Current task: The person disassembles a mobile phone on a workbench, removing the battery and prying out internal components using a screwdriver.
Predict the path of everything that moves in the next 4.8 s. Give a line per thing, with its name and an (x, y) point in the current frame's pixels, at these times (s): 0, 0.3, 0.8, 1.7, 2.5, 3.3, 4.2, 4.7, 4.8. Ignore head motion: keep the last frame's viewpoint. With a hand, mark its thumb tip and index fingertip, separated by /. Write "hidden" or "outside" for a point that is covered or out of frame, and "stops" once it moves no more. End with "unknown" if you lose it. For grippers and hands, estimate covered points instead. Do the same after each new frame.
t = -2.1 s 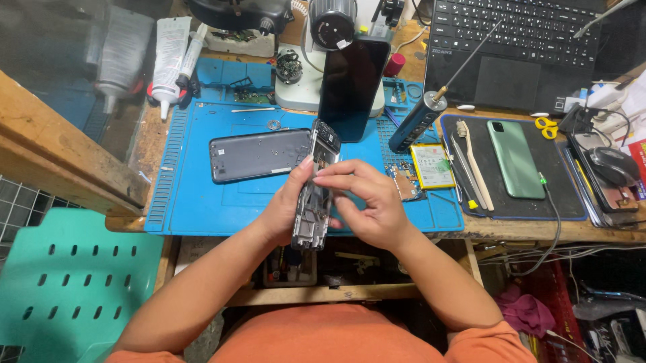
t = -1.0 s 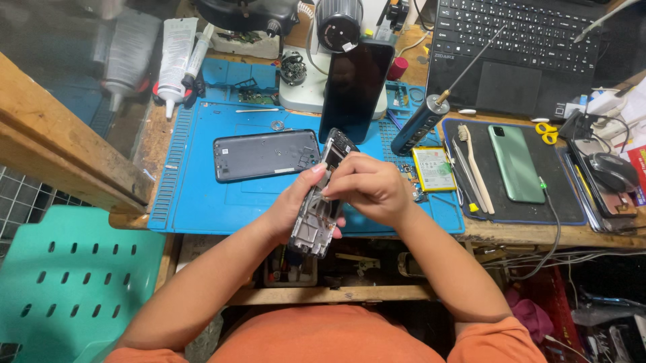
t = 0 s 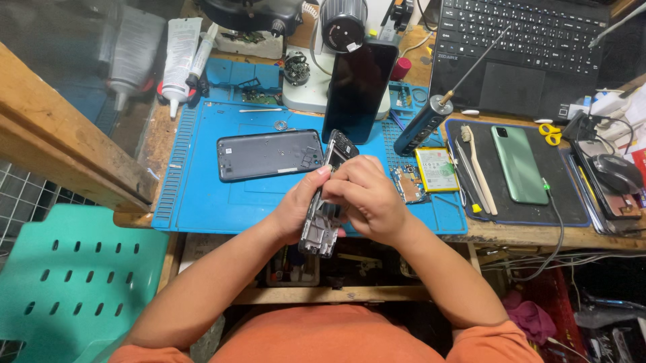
opened phone chassis: (326, 195) (326, 195) (327, 197) (331, 193) (330, 194) (333, 199) (309, 178) (330, 189) (330, 191)
clear plastic film: (328, 205) (328, 206) (329, 207) (342, 188) (342, 185) (340, 207) (351, 298) (411, 202) (396, 187)
left hand: (322, 167)/(346, 188) (324, 169)/(346, 189) (328, 170)/(350, 191) (329, 177)/(350, 174) (334, 184)/(351, 186) (339, 199)/(351, 173) (300, 160)/(327, 147) (332, 184)/(353, 173) (332, 186)/(351, 174)
right hand: (334, 201)/(329, 195) (336, 200)/(332, 198) (345, 203)/(334, 203) (363, 204)/(359, 213) (331, 210)/(344, 226) (347, 183)/(357, 190) (367, 276)/(393, 282) (406, 199)/(417, 153) (391, 188)/(371, 168)

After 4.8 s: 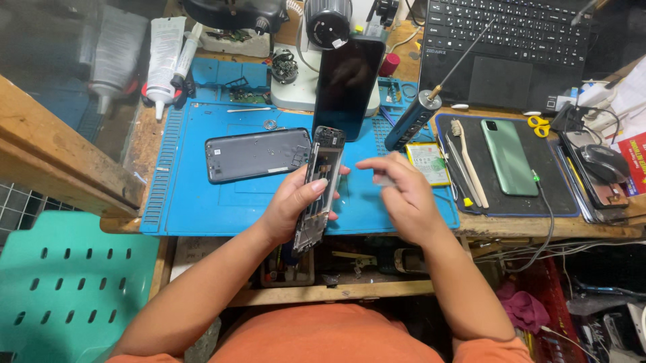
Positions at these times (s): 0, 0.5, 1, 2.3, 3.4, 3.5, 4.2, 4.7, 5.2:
clear plastic film: (387, 182) hidden hidden (368, 170) (350, 196) (351, 193) (366, 174) (353, 194) (345, 223)
left hand: (321, 183)/(341, 170) (314, 172)/(333, 170) (315, 177)/(334, 180) (316, 174)/(338, 170) (309, 171)/(338, 185) (310, 171)/(338, 184) (324, 186)/(344, 166) (305, 165)/(335, 181) (309, 163)/(339, 175)
right hand: (381, 183)/(360, 164) (335, 158)/(346, 167) (334, 174)/(349, 180) (336, 169)/(342, 153) (346, 181)/(338, 173) (338, 174)/(341, 169) (336, 168)/(342, 165) (331, 184)/(337, 180) (325, 217)/(328, 210)

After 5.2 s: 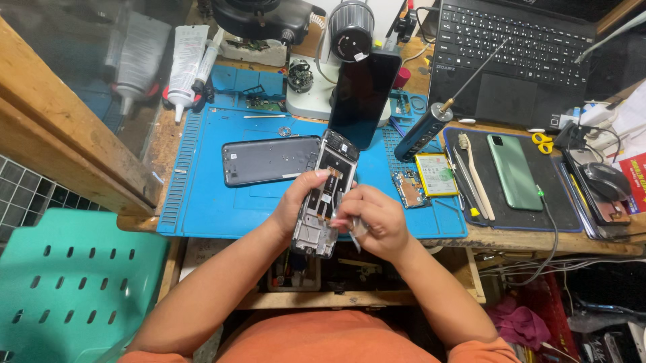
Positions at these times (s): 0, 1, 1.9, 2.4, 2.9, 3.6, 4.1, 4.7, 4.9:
opened phone chassis: (325, 194) (329, 189) (333, 191) (330, 236) (327, 203) stops
clear plastic film: (356, 230) (397, 308) hidden hidden hidden hidden hidden hidden hidden
cream toothbrush: (475, 176) (475, 176) (475, 176) (475, 176) (475, 176) (475, 176) (472, 169) (482, 165) (475, 163)
left hand: (322, 171)/(350, 184) (326, 173)/(354, 183) (330, 170)/(355, 172) (349, 208)/(352, 226) (328, 237)/(341, 179) (333, 228)/(340, 177) (336, 232)/(334, 180) (331, 228)/(338, 189) (332, 228)/(337, 190)
right hand: (337, 223)/(340, 217) (420, 307)/(424, 299) (592, 280)/(600, 267) (383, 223)/(364, 195) (361, 230)/(349, 192) (478, 199)/(502, 188) (478, 201)/(491, 192) (483, 201)/(491, 189) (480, 200)/(489, 194)

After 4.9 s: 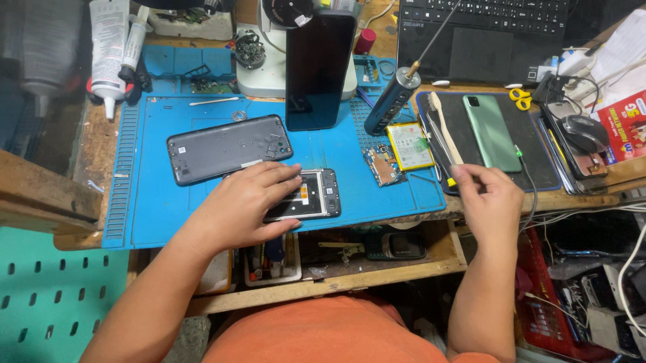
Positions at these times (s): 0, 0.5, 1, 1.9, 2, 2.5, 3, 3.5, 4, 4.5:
black screwdriver with yellow cap: (439, 158) (477, 170) (450, 131) (490, 120) (471, 134) (346, 140) (353, 143) (352, 142) (340, 144) (333, 147)
metal tweezers: (442, 147) (457, 190) (432, 152) stops
left hand: (295, 223)/(298, 180) (295, 223)/(296, 179) (292, 224)/(295, 181) (292, 225)/(295, 181) (293, 224)/(295, 181) (292, 225)/(294, 182) (297, 203)/(294, 177) (269, 168)/(270, 159) (233, 156)/(229, 151) (189, 147)/(189, 140)
right hand: (453, 172)/(462, 165) (491, 155)/(496, 151) (457, 124)/(463, 116) (477, 113)/(475, 112) (444, 131)/(454, 128) (331, 151)/(349, 110) (338, 154)/(370, 113) (340, 151)/(371, 111) (327, 152)/(346, 112) (325, 156)/(331, 124)

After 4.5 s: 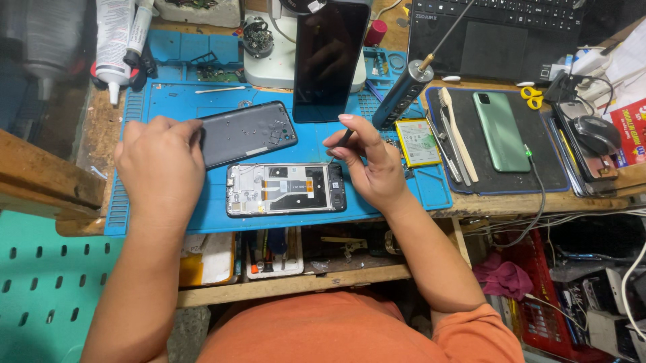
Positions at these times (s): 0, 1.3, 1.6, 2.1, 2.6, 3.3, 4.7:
left hand: (197, 135)/(197, 128) (325, 212)/(316, 173) (324, 211)/(317, 174) (325, 211)/(316, 173) (325, 210)/(316, 172) (312, 175)/(319, 171) (319, 168)/(320, 164)
right hand: (335, 150)/(344, 116) (341, 149)/(356, 115) (339, 149)/(355, 114) (336, 145)/(341, 119) (332, 162)/(344, 136) (335, 144)/(342, 124) (336, 153)/(346, 129)

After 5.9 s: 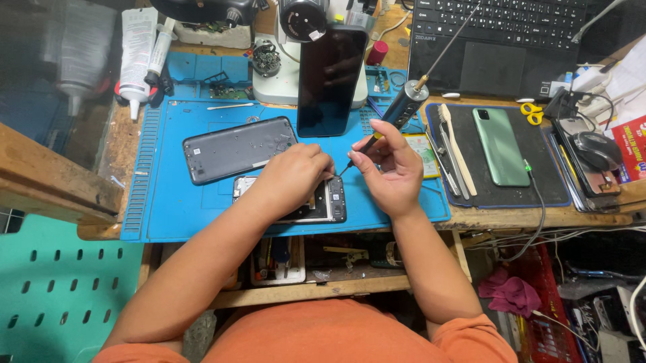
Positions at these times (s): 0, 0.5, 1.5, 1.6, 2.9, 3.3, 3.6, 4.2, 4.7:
black screwdriver with yellow cap: (364, 148) (364, 151) (363, 153) (362, 153) (353, 162) (356, 165) (350, 163) (344, 170) (352, 159)
left hand: (328, 177)/(324, 173) (279, 145)/(274, 145) (318, 224)/(314, 180) (320, 229)/(320, 178) stops
right hand: (352, 157)/(371, 122) (353, 161)/(365, 127) (353, 162)/(364, 130) (352, 163)/(362, 129) (351, 160)/(350, 144) (342, 170)/(354, 153) (352, 163)/(348, 148) (336, 178)/(344, 158) (341, 170)/(353, 145)

